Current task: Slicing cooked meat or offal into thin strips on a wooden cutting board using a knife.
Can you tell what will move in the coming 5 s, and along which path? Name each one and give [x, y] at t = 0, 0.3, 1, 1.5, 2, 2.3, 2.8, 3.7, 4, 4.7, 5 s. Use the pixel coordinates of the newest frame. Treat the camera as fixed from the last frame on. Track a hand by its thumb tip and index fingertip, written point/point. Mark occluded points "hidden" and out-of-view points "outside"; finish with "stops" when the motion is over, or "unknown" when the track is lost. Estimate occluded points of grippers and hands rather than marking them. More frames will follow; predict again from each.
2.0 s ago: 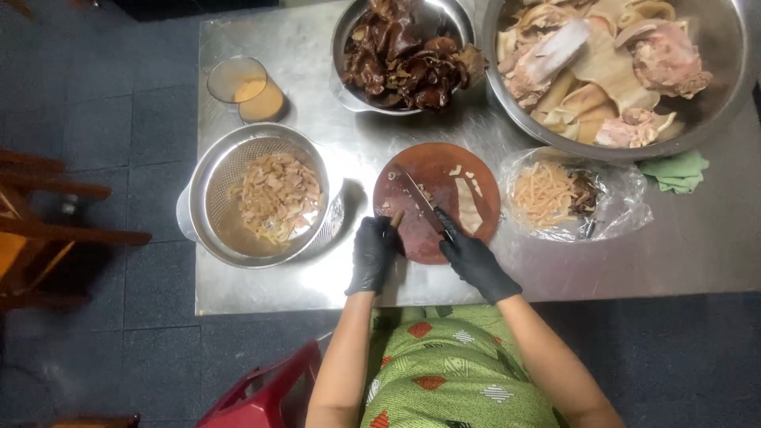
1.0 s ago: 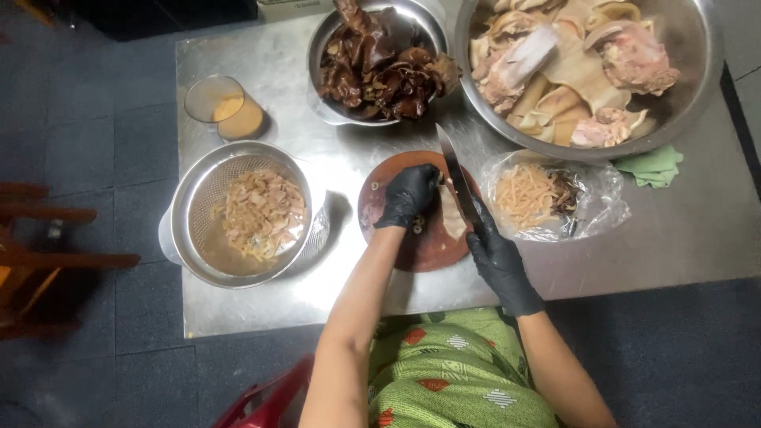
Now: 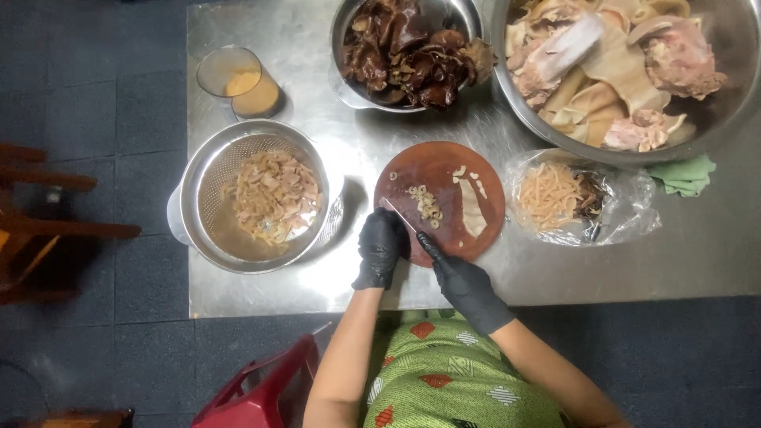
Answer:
kitchen knife with black handle: [410, 227] [392, 204] [398, 219] [407, 218] [406, 213] [407, 209] [406, 217] [400, 216] stops
right hand: [428, 270]/[428, 256] [415, 249]/[412, 226] [421, 264]/[420, 249] [430, 261]/[429, 247] [429, 257]/[427, 236] [425, 247]/[418, 219] [429, 262]/[426, 244] [424, 267]/[425, 251] [424, 261]/[421, 237] [424, 254]/[410, 227] [421, 249]/[405, 221]

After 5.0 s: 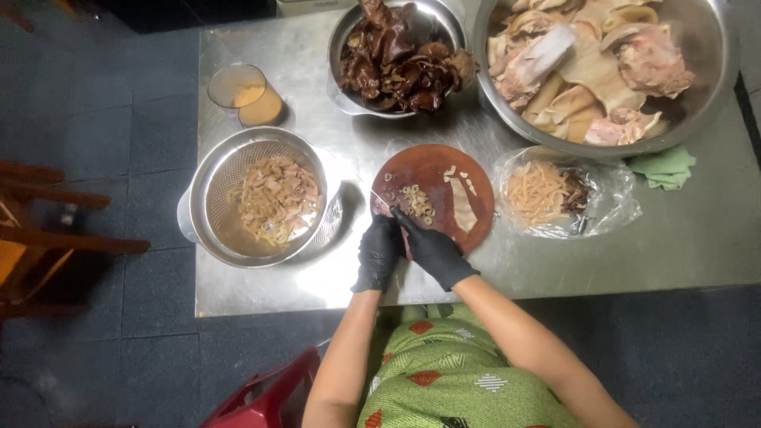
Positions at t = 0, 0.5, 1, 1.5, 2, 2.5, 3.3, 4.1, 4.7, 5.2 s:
kitchen knife with black handle: [390, 208] [397, 216] [389, 204] [394, 214] [386, 208] [388, 212] [385, 209] [417, 190] [452, 213] [432, 239]
pile of sliced offal rings: [416, 202] [416, 202] [416, 202] [416, 202] [416, 202] [416, 202] [416, 202] [406, 205] [429, 201] [406, 190]
left hand: [396, 227]/[398, 224] [398, 217]/[397, 225] [393, 223]/[390, 227] [392, 225]/[392, 225] [389, 225]/[388, 225] [390, 220]/[391, 223] [388, 223]/[386, 225] [393, 213]/[396, 206] [431, 199]/[425, 180] [419, 195]/[415, 175]
right hand: [416, 241]/[400, 213] [417, 258]/[414, 237] [411, 240]/[401, 217] [413, 252]/[410, 231] [406, 246]/[394, 218] [412, 252]/[405, 225] [405, 252]/[400, 227] [431, 232]/[430, 231] [457, 256]/[464, 226] [421, 263]/[426, 225]

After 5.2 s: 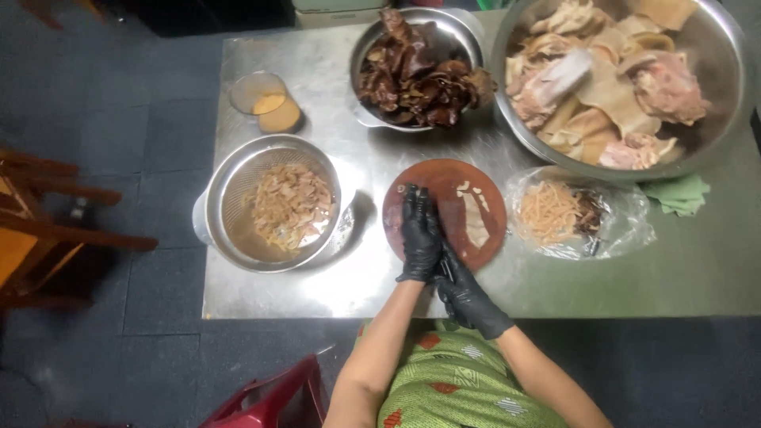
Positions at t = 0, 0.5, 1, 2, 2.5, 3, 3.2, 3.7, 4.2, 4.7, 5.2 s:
kitchen knife with black handle: [442, 252] [394, 202] [470, 214] [511, 214] [529, 221] [498, 219] [481, 223] [468, 231] [440, 235] [435, 228] [422, 205]
pile of sliced offal rings: [419, 202] [264, 202] hidden hidden hidden hidden hidden hidden hidden hidden hidden
long flat strip of cooked skin: [474, 221] [474, 221] [474, 221] [474, 221] [476, 219] [434, 209] [417, 205] [427, 227] [434, 227] [430, 233] [419, 215]
left hand: [430, 208]/[428, 188] [264, 181]/[257, 174] [405, 185]/[401, 186] [442, 203]/[439, 208] [476, 206]/[465, 213] [427, 214]/[423, 207] [402, 220]/[399, 210] [410, 239]/[408, 222] [426, 236]/[419, 228] [426, 239]/[424, 237] [421, 216]/[419, 221]
right hand: [431, 276]/[437, 238] [406, 255]/[417, 220] [468, 263]/[485, 231] [502, 267]/[522, 239] [516, 273]/[540, 245] [493, 273]/[515, 242] [480, 276]/[499, 243] [474, 283]/[480, 258] [457, 282]/[456, 261] [452, 274]/[448, 250] [440, 246]/[435, 230]

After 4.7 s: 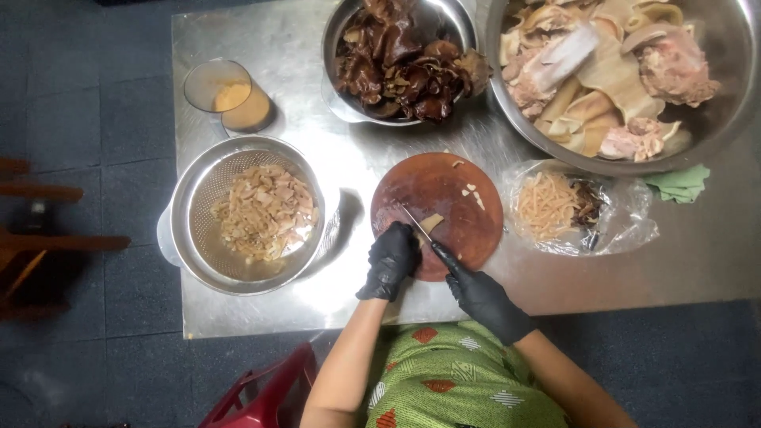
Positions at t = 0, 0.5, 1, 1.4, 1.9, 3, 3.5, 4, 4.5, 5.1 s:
kitchen knife with black handle: [426, 235] [411, 215] [423, 223] [415, 233] [405, 214] [423, 236] [415, 236] [404, 213] [404, 217] [407, 227]
long flat strip of cooked skin: [419, 232] [407, 218] [404, 231] [402, 224] [405, 222] [400, 234] [405, 227] [409, 233] [401, 237] [406, 231]
left hand: [416, 242]/[413, 238] [409, 222]/[408, 225] [406, 232]/[399, 220] [403, 229]/[400, 217] [406, 229]/[406, 216] [401, 242]/[385, 222] [400, 227]/[397, 220] [404, 231]/[406, 222] [404, 239]/[401, 229] [399, 227]/[399, 220]
right hand: [445, 284]/[440, 258] [432, 259]/[426, 240] [436, 268]/[432, 242] [435, 273]/[431, 253] [427, 259]/[421, 248] [441, 281]/[439, 259] [438, 275]/[435, 254] [426, 260]/[421, 229] [422, 263]/[420, 240] [424, 267]/[421, 255]

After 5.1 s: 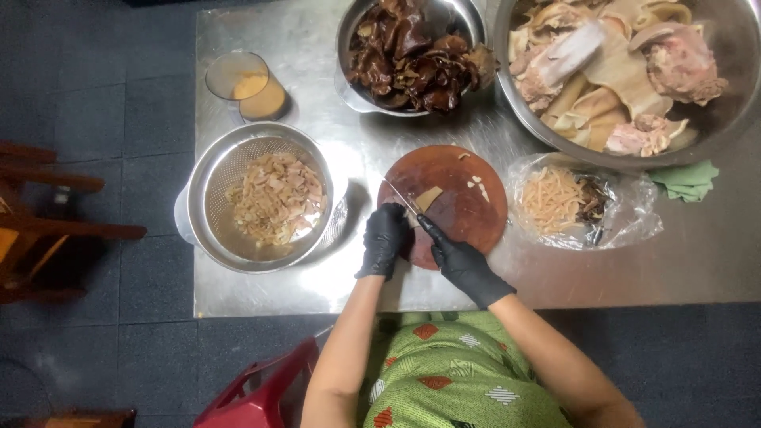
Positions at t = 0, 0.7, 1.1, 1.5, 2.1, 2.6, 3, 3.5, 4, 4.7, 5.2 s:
kitchen knife with black handle: [413, 210] [409, 206] [408, 213] [400, 199] [404, 215] [395, 208] [402, 218] [398, 209] [401, 207] [393, 211] [408, 225]
left hand: [405, 215]/[406, 209] [399, 218]/[399, 210] [400, 217]/[398, 208] [404, 220]/[403, 210] [397, 217]/[394, 211] [404, 222]/[404, 214] [395, 222]/[398, 223] stops
right hand: [427, 249]/[425, 239] [422, 250]/[417, 219] [426, 254]/[424, 231] [419, 245]/[417, 224] [423, 255]/[424, 241] [407, 252]/[410, 230] [422, 261]/[420, 238] [419, 252]/[416, 223] [416, 253]/[413, 221] [411, 254]/[407, 222] [426, 268]/[424, 246]

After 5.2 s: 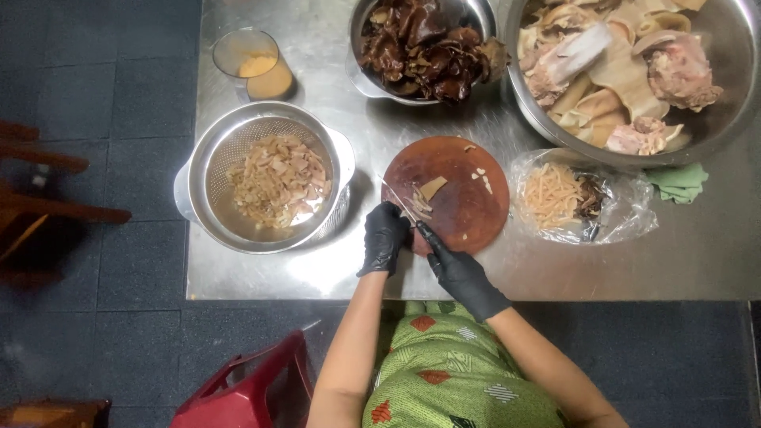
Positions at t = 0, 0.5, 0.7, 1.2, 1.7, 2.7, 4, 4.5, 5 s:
kitchen knife with black handle: [411, 215] [397, 203] [397, 193] [406, 215] [397, 203] [463, 186] [466, 189] [432, 194] [423, 195]
short tapered piece of cooked skin: [432, 188] [432, 188] [432, 188] [432, 188] [432, 188] [432, 188] [430, 176] [424, 205] hidden
left hand: [408, 220]/[403, 213] [406, 215]/[402, 212] [401, 222]/[400, 216] [402, 222]/[403, 220] [408, 218]/[405, 219] [436, 209]/[423, 211] [439, 171]/[422, 175] [418, 207]/[415, 208] [425, 207]/[424, 209]
right hand: [428, 258]/[426, 237] [417, 244]/[415, 219] [416, 241]/[413, 210] [424, 259]/[422, 237] [416, 244]/[412, 216] [466, 227]/[474, 204] [466, 227]/[477, 206] [444, 240]/[445, 227] [438, 235]/[436, 210]

